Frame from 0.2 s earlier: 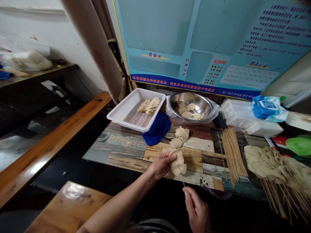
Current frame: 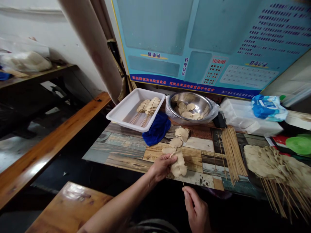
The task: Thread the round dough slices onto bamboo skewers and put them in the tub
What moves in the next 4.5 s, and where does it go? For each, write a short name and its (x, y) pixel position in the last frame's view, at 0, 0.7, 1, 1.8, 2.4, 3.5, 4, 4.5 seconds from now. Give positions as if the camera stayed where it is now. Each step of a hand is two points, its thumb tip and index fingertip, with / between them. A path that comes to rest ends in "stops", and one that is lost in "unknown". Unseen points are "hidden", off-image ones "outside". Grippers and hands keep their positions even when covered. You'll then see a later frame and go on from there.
bamboo skewer with dough slices: (179, 169) (185, 169) (179, 170) (178, 170) (179, 169) (176, 146) (140, 102) (142, 107)
round dough slice: (177, 158) (184, 160) (178, 162) (176, 163) (177, 162) (175, 138) hidden hidden
round dough slice: (176, 142) (168, 147) (174, 150) (174, 150) (175, 151) (174, 131) (142, 96) hidden
left hand: (178, 158)/(179, 158) (166, 151)/(168, 151) (171, 149)/(171, 148) (172, 147)/(170, 147) (174, 151)/(173, 148) (181, 165)/(179, 167) (141, 105)/(140, 105) (145, 105)/(144, 107)
right hand: (188, 193)/(182, 189) (193, 193)/(187, 188) (189, 195)/(184, 190) (187, 195)/(181, 192) (188, 195)/(182, 189) (179, 177)/(175, 175) unknown

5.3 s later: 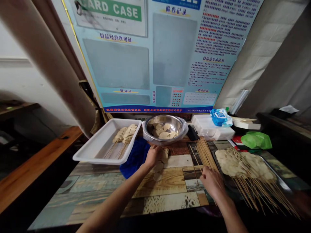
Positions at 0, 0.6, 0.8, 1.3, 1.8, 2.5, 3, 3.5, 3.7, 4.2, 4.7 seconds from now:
bamboo skewer: (196, 159) (162, 194) (160, 196) (160, 194) (162, 194) (171, 189) (171, 191) (168, 191) (165, 191) stops
round dough slice: (161, 154) (154, 168) (153, 168) (152, 169) (155, 174) (170, 185) (170, 187) (167, 188) (164, 188) stops
left hand: (161, 153)/(162, 152) (149, 169)/(149, 170) (148, 168)/(149, 169) (149, 171)/(150, 168) (152, 175)/(152, 172) (152, 171)/(153, 169) (157, 168)/(158, 166) (154, 163)/(154, 164) (154, 165)/(154, 166) (156, 169)/(156, 167) (157, 172)/(156, 171)
right hand: (205, 175)/(202, 175) (171, 218)/(164, 212) (169, 220)/(163, 215) (170, 219)/(164, 213) (172, 221)/(166, 213) (179, 214)/(174, 208) (179, 216)/(174, 210) (177, 218)/(172, 211) (174, 216)/(169, 211) stops

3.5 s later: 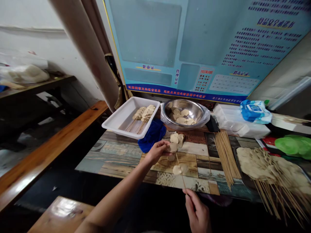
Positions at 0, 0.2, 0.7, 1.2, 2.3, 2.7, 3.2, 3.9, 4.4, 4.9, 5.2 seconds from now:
bamboo skewer: (181, 173) (178, 172) (179, 173) (179, 172) (185, 173) (185, 173) (179, 172) (179, 172) (177, 168) (175, 170) (179, 173)
round dough slice: (180, 170) (177, 169) (178, 169) (178, 169) (185, 171) (184, 171) (178, 169) (179, 170) (176, 167) (176, 169) (181, 178)
round dough slice: (172, 148) (172, 149) (173, 150) (175, 153) (182, 163) (182, 163) (176, 162) (176, 163) (175, 159) (174, 161) (180, 170)
round dough slice: hidden hidden hidden hidden (171, 149) (172, 145) (173, 149) (174, 153) (173, 152) (172, 154) (177, 162)
left hand: (171, 145)/(170, 145) (171, 147)/(170, 147) (173, 150)/(173, 149) (174, 154)/(172, 152) (170, 151)/(171, 147) (172, 146)/(172, 147) (172, 148)/(171, 146) (173, 154)/(173, 151) (172, 154)/(172, 150) (174, 157)/(175, 157) (179, 164)/(181, 165)
right hand: (188, 198)/(183, 191) (186, 196)/(180, 189) (186, 196)/(180, 189) (185, 196)/(179, 188) (191, 198)/(187, 190) (192, 198)/(186, 190) (187, 197)/(181, 190) (187, 197)/(181, 190) (184, 193)/(178, 186) (182, 193)/(176, 187) (184, 191)/(178, 185)

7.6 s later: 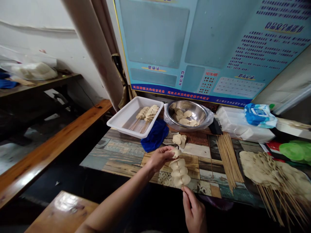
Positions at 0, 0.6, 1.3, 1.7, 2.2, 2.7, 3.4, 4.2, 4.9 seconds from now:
bamboo skewer: (180, 173) (178, 170) (173, 165) (174, 150) (154, 127) (141, 113) stops
bamboo skewer: hidden hidden hidden hidden hidden hidden (224, 153) (214, 168) (192, 178)
round dough slice: (182, 181) (179, 177) (174, 169) (174, 153) hidden hidden hidden hidden hidden
round dough slice: (180, 172) (178, 170) (173, 162) (174, 147) hidden hidden hidden hidden hidden
round dough slice: (177, 164) (176, 162) (172, 155) (173, 140) hidden hidden hidden hidden hidden
round dough slice: (175, 153) (174, 154) (168, 149) (172, 133) hidden hidden hidden hidden hidden
left hand: (175, 153)/(175, 151) (175, 155)/(177, 153) (170, 149)/(170, 149) (177, 168)/(176, 174) unknown
right hand: (186, 195)/(180, 187) (184, 191)/(177, 185) (183, 195)/(176, 193) (179, 185)/(174, 181) unknown

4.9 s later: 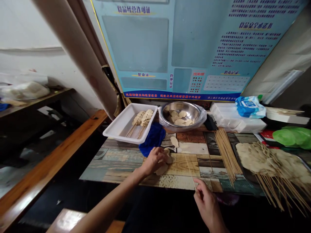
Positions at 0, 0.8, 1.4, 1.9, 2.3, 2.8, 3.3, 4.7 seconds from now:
bamboo skewer: (191, 176) (171, 176) (173, 177) (173, 176) (172, 174) (177, 175) (174, 176) (173, 176)
round dough slice: (166, 155) (164, 155) (165, 156) (167, 158) (169, 162) (176, 172) (173, 172) (172, 173)
round dough slice: hidden hidden hidden hidden hidden (161, 157) (165, 155) (170, 159)
left hand: (165, 161)/(167, 159) (163, 152)/(164, 151) (167, 157)/(167, 153) (166, 159)/(165, 157) (169, 164)/(168, 158) (160, 155)/(162, 152) (162, 153)/(159, 154) (167, 160)/(165, 158)
right hand: (199, 191)/(193, 182) (179, 196)/(174, 191) (181, 195)/(175, 191) (181, 196)/(176, 190) (180, 194)/(174, 189) (184, 196)/(179, 191) (182, 196)/(177, 193) (180, 196)/(174, 190)

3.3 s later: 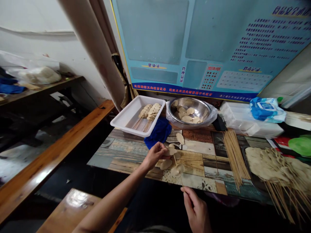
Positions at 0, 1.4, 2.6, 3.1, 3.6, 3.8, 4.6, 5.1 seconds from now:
round dough slice: (178, 170) (177, 169) (178, 176) (181, 177) (175, 178) stops
round dough slice: (171, 151) (176, 156) (177, 167) (179, 169) (173, 170) (172, 170) (173, 170) (175, 168)
round dough slice: hidden hidden (165, 154) (166, 153) (164, 149) (164, 149) (167, 151) (172, 156)
left hand: (168, 149)/(165, 149) (173, 156)/(171, 154) (179, 170)/(181, 168) (167, 156)/(166, 155) (162, 146)/(162, 146) (162, 147)/(163, 146) (166, 151)/(166, 150) (171, 158)/(170, 156)

